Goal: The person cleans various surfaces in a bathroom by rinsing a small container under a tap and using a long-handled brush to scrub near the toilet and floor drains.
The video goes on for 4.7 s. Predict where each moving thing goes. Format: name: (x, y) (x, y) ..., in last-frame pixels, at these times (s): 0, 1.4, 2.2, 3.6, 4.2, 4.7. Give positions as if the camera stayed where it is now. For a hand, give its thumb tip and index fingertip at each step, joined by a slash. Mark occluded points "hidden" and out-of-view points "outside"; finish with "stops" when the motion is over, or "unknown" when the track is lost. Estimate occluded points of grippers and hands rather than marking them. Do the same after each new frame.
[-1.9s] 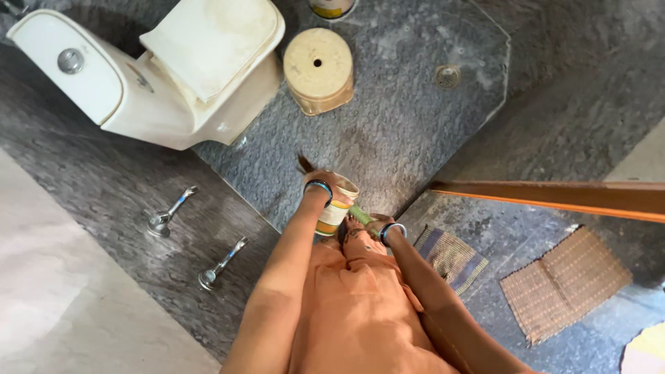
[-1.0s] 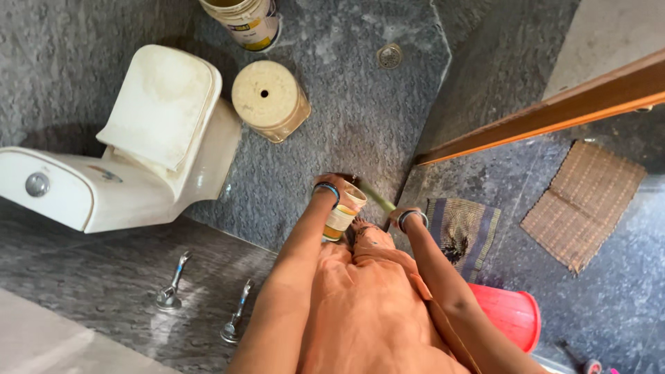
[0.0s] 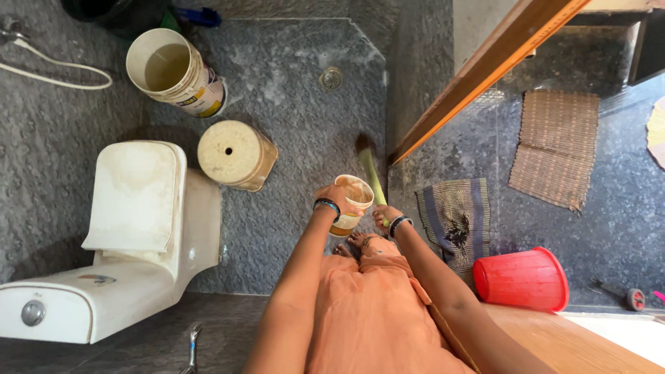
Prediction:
small plastic container with green and orange label: (351, 204) (354, 210) (355, 211) (309, 230) (274, 231) (274, 230)
green-handled brush: (373, 177) (370, 183) (366, 181) (323, 182) (312, 199) (300, 202)
left hand: (360, 216)/(341, 199) (363, 219)/(344, 201) (363, 221)/(344, 202) (320, 222)/(301, 206) (300, 215)/(277, 211) (290, 231)/(268, 239)
right hand: (371, 204)/(374, 207) (373, 203)/(372, 205) (373, 199)/(370, 206) (331, 201)/(333, 204) (318, 211)/(318, 213) (314, 223)/(315, 221)

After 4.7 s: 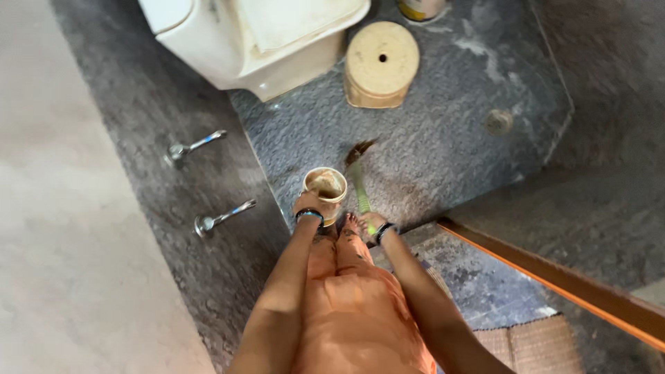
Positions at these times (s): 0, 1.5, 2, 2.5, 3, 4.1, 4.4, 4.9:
small plastic container with green and orange label: (325, 191) (257, 228) (259, 224) (264, 217) (256, 213) (248, 217) (247, 219) (253, 230)
green-handled brush: (361, 187) (225, 190) (218, 194) (245, 191) (275, 176) (281, 192) (273, 192) (264, 182)
chrome tap handle: (205, 224) (173, 254) (146, 273) stops
left hand: (338, 204)/(314, 192) (264, 222)/(261, 228) (255, 219)/(266, 237) (263, 224)/(263, 226) (254, 225)/(255, 223) (249, 221)/(258, 229) (249, 224)/(258, 234) (256, 239)/(261, 249)
right hand: (356, 212)/(358, 211) (222, 213)/(228, 216) (211, 203)/(223, 208) (235, 191)/(242, 197) (267, 171)/(268, 178) (284, 187)/(285, 191) (273, 195)/(276, 194) (281, 194)/(286, 195)

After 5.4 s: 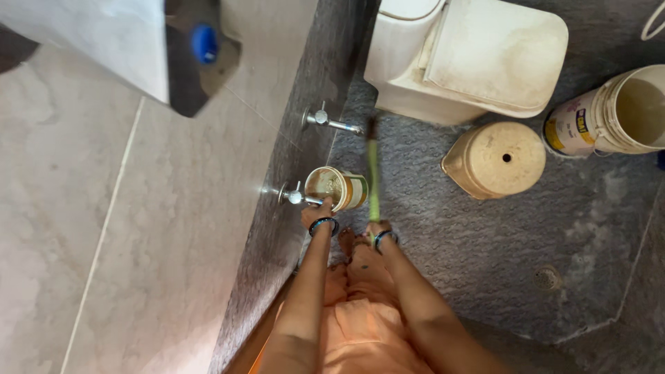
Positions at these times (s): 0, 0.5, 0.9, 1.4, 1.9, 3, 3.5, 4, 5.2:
small plastic container with green and orange label: (336, 189) (330, 192) (331, 192) (331, 193) (327, 193) (339, 220) (343, 222) (320, 196) (318, 202)
green-handled brush: (374, 177) (395, 173) (380, 175) (352, 180) (359, 177) (365, 180) (363, 182) (346, 169) (343, 176)
left hand: (330, 198)/(325, 207) (324, 200)/(322, 210) (327, 200)/(321, 210) (329, 201)/(320, 210) (328, 202)/(320, 212) (351, 202)/(329, 195) (348, 198)/(332, 202) (322, 196)/(310, 207) (315, 199)/(304, 211)
right hand: (368, 219)/(368, 220) (375, 207)/(377, 204) (373, 207)/(378, 202) (359, 196)/(358, 199) (339, 202)/(342, 203) (365, 206)/(367, 197) (366, 214)/(367, 206) (359, 210)/(364, 199) (356, 213)/(363, 200)

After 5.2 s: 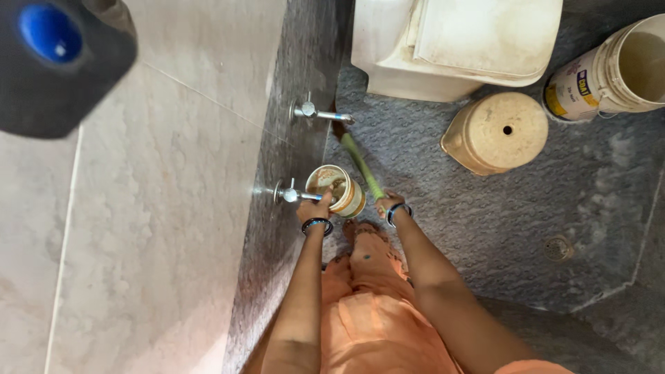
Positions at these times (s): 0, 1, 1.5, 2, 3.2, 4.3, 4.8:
small plastic container with green and orange label: (336, 191) (340, 183) (336, 191) (335, 194) (372, 175) (346, 191) (324, 217)
green-handled brush: (359, 163) (395, 168) (417, 185) (390, 178) (429, 200) (342, 248) (415, 294)
left hand: (333, 188)/(321, 201) (336, 180)/(323, 190) (330, 185)/(316, 197) (330, 188)/(315, 196) (368, 165)/(355, 179) (343, 179)/(329, 186) (317, 206)/(307, 210)
right hand: (374, 201)/(381, 188) (375, 204)/(383, 196) (388, 197)/(385, 203) (377, 208)/(379, 208) (401, 236)/(406, 235) (352, 290)/(358, 274) (391, 329)/(395, 326)

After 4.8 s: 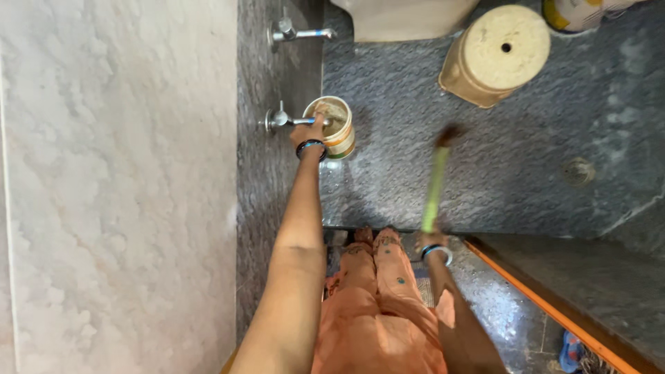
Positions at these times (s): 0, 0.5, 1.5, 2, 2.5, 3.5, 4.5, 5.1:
small plastic container with green and orange label: (331, 126) (330, 153) (335, 189) (354, 175) (348, 152) (345, 124) (348, 122) (349, 118)
green-handled brush: (436, 185) (402, 229) (466, 214) (431, 194) (431, 136) (365, 98) (358, 95) (360, 91)
left hand: (321, 113)/(313, 124) (318, 141)/(310, 150) (315, 183)/(317, 197) (338, 165)/(331, 179) (335, 141)/(328, 157) (334, 130)/(312, 132) (334, 130)/(319, 123) (333, 127)/(321, 121)
right hand: (419, 224)/(422, 221) (399, 261)/(402, 252) (475, 252)/(478, 245) (455, 239)/(459, 224) (388, 161)/(393, 165) (358, 125)/(362, 128) (360, 126)/(367, 132) (363, 124)/(369, 129)

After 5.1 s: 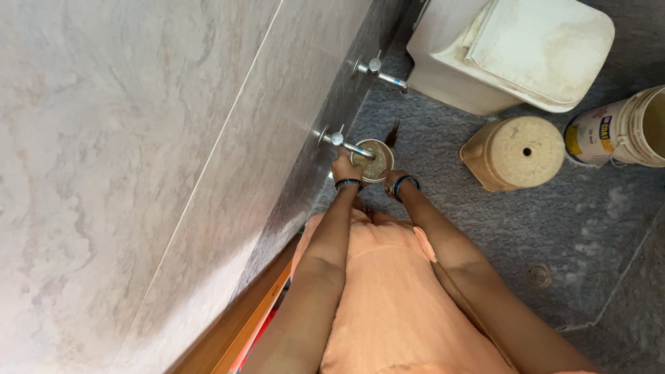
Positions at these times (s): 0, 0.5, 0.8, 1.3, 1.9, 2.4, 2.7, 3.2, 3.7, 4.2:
left hand: (355, 164)/(347, 153) (354, 164)/(345, 131) (354, 163)/(337, 126) (359, 165)/(337, 123) (362, 165)/(330, 126) (359, 167)/(326, 128) (358, 170)/(327, 130) (357, 171)/(329, 131) (358, 171)/(335, 130) (360, 171)/(340, 128)

